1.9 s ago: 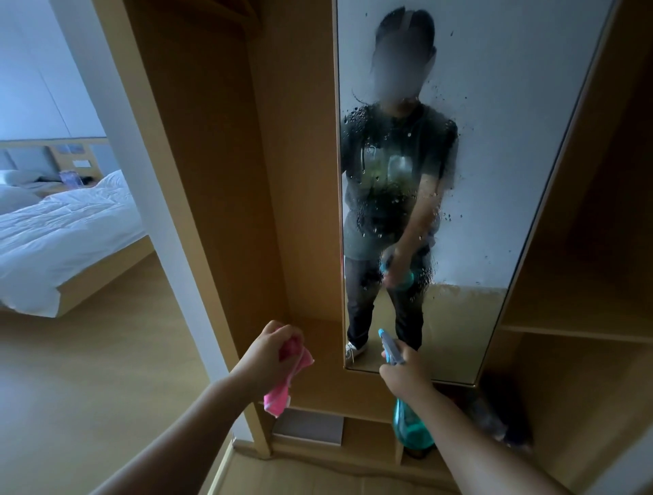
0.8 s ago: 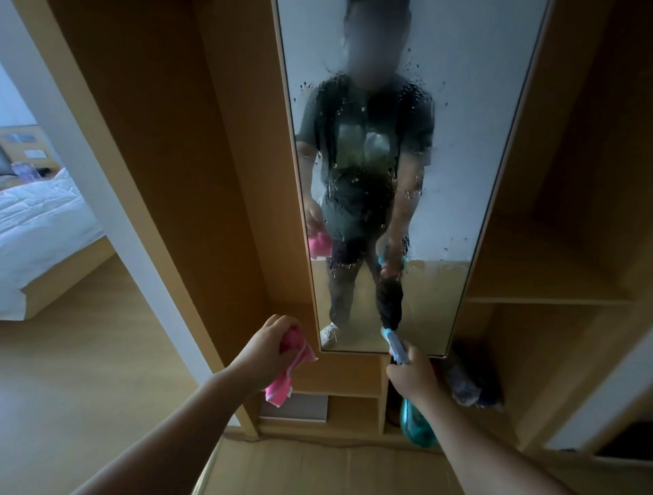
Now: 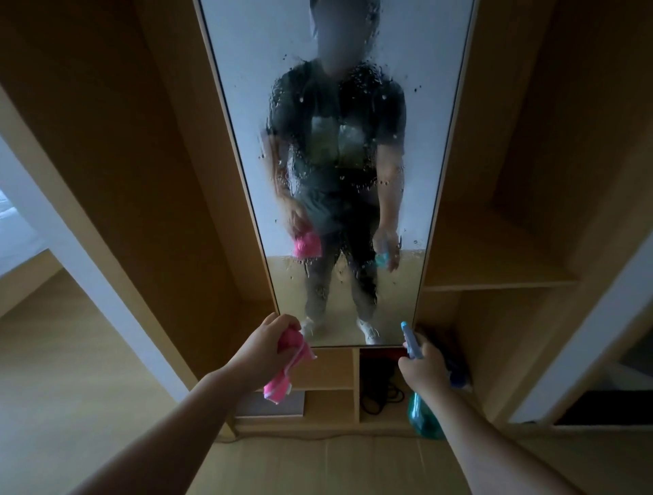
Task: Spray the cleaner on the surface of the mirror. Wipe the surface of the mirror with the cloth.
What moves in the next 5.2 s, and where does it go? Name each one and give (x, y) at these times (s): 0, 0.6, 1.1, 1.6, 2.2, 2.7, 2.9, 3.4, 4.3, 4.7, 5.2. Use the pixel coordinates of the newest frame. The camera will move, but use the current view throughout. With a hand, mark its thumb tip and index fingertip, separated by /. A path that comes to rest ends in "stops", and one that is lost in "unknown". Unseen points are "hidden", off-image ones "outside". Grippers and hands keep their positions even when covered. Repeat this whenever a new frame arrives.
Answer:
pink cleaning cloth: (287, 366) (276, 373) (259, 379) (307, 363) (458, 356) (476, 318) (491, 309) (508, 282) (504, 275) (512, 266) (499, 270)
green spray bottle: (421, 394) (409, 408) (394, 410) (417, 361) (514, 269) (524, 241) (537, 235) (550, 215) (518, 241) (516, 236) (516, 236)
left hand: (297, 347)/(302, 329) (285, 357)/(290, 339) (268, 362)/(274, 347) (323, 346)/(328, 333) (517, 343)/(491, 268) (526, 300)/(505, 241) (534, 288)/(518, 236) (525, 271)/(526, 252) (513, 264)/(510, 256) (521, 250)/(517, 241) (505, 240)/(492, 230)
right hand: (405, 361)/(406, 340) (387, 378)/(379, 355) (373, 379)/(366, 368) (404, 332)/(401, 322) (500, 238)/(489, 203) (510, 250)/(520, 230) (513, 252)/(528, 235) (532, 234)/(544, 219) (521, 260)/(523, 242) (514, 267)/(510, 244) (526, 257)/(522, 259)

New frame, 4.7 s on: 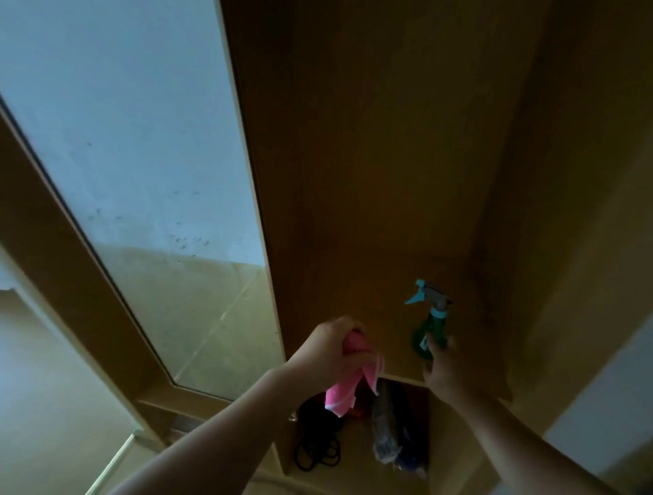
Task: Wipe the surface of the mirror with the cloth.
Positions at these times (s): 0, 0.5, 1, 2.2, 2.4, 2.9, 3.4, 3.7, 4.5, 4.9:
pink cleaning cloth: (352, 376) (269, 392) (76, 415) (52, 287) (23, 262) outside outside outside outside outside
left hand: (374, 355)/(371, 342) (301, 350)/(291, 331) (37, 379)/(61, 331) outside outside outside outside outside outside outside
right hand: (421, 361)/(428, 328) (298, 385)/(298, 386) (98, 391)/(104, 369) (89, 239)/(61, 201) (75, 221)/(51, 187) (42, 168)/(39, 138) (26, 11)/(29, 32) outside outside outside

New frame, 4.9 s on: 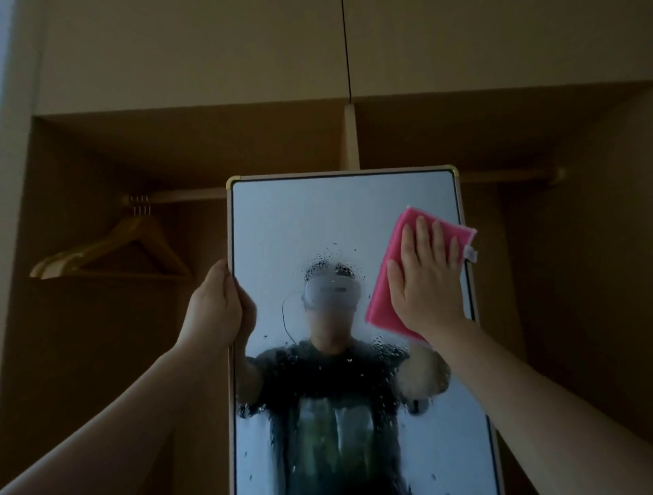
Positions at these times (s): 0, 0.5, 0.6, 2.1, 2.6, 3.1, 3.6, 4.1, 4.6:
pink cleaning cloth: (418, 276) (416, 276) (416, 273) (428, 305) (421, 293) (393, 229) (391, 236) (381, 310) (379, 331)
left hand: (229, 274)/(235, 267) (237, 279)/(234, 261) (237, 280)/(236, 268) (239, 281)/(234, 260) (236, 282)/(235, 260) (234, 282)/(231, 262) (235, 283)/(232, 261) stops
right hand: (394, 255)/(410, 227) (389, 257)/(403, 228) (390, 256)/(400, 225) (401, 306)/(400, 269) (392, 283)/(394, 251) (364, 220)/(367, 190) (362, 234)/(365, 202) (354, 308)/(352, 271) (351, 327)/(345, 289)

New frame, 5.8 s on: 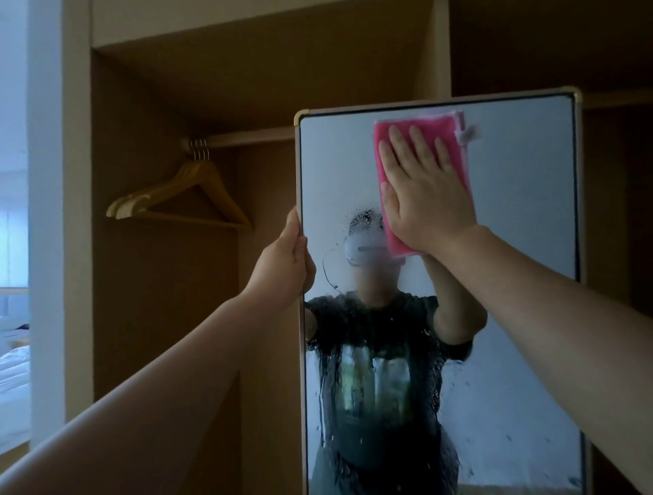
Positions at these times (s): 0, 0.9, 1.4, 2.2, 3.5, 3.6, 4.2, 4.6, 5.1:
pink cleaning cloth: (421, 184) (398, 308) (367, 198) (352, 180) (356, 318) (355, 318) (352, 314) (350, 315) (342, 328)
left hand: (302, 233)/(300, 202) (300, 245)/(300, 218) (302, 248)/(309, 218) (302, 251)/(305, 221) (295, 291)/(313, 285) (293, 314)/(311, 310) (297, 424)/(312, 418) (303, 431)/(318, 436) (302, 440)/(317, 444)
right hand: (386, 180)/(387, 142) (366, 310)/(354, 264) (332, 195)/(326, 158) (317, 181)/(313, 140) (324, 323)/(315, 278) (325, 324)/(318, 279) (326, 316)/(320, 274) (322, 315)/(317, 272) (308, 327)/(315, 284)

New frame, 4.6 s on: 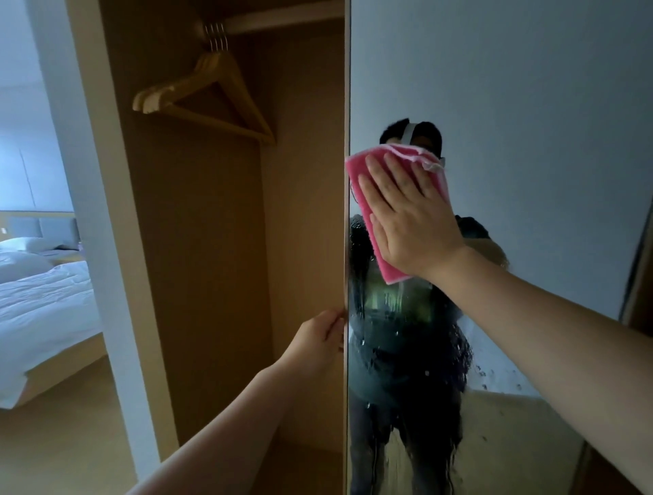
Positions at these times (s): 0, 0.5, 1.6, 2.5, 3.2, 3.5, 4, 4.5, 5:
pink cleaning cloth: (397, 210) (387, 224) (380, 336) (425, 245) (451, 365) (455, 365) (498, 276) (520, 257) (531, 364)
left hand: (344, 318)/(359, 320) (342, 324)/(358, 326) (338, 344)/(357, 325) (341, 328)/(357, 326) (341, 334)/(359, 334) (339, 333)/(354, 333) (337, 333)/(343, 336) stops
right hand: (369, 210)/(364, 165) (353, 222)/(360, 180) (355, 340)/(355, 298) (394, 242)/(397, 198) (422, 368)/(427, 327) (432, 366)/(430, 323) (460, 269)/(473, 221) (482, 251)/(498, 203) (498, 359)/(515, 318)

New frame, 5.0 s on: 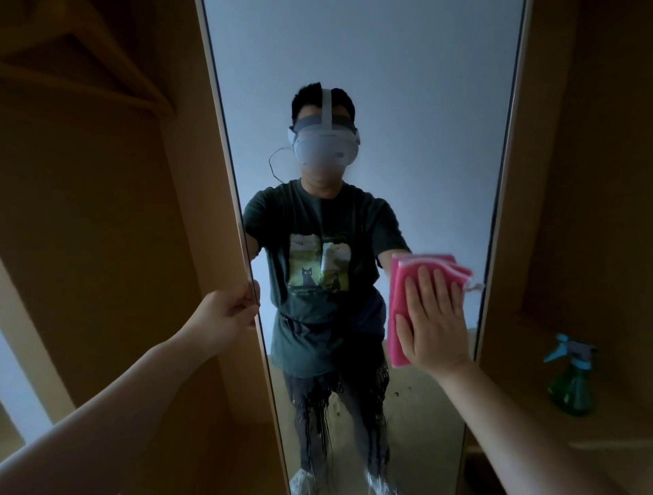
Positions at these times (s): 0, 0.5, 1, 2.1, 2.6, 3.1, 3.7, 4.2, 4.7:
pink cleaning cloth: (425, 308) (435, 306) (458, 195) (452, 330) (454, 327) (453, 327) (448, 325) (451, 338) (452, 399)
left hand: (251, 306)/(257, 312) (252, 306)/(257, 313) (252, 307)/(258, 312) (260, 328)/(275, 318) (263, 364)/(276, 350) (271, 384)/(289, 394) (265, 395)/(283, 400) (268, 398)/(285, 412) (268, 399)/(282, 419)
right hand: (399, 309)/(411, 269) (404, 303)/(416, 261) (419, 189)/(442, 140) (424, 328)/(444, 290) (420, 328)/(440, 292) (423, 322)/(443, 288) (424, 322)/(444, 285) (424, 340)/(438, 303) (426, 396)/(437, 362)

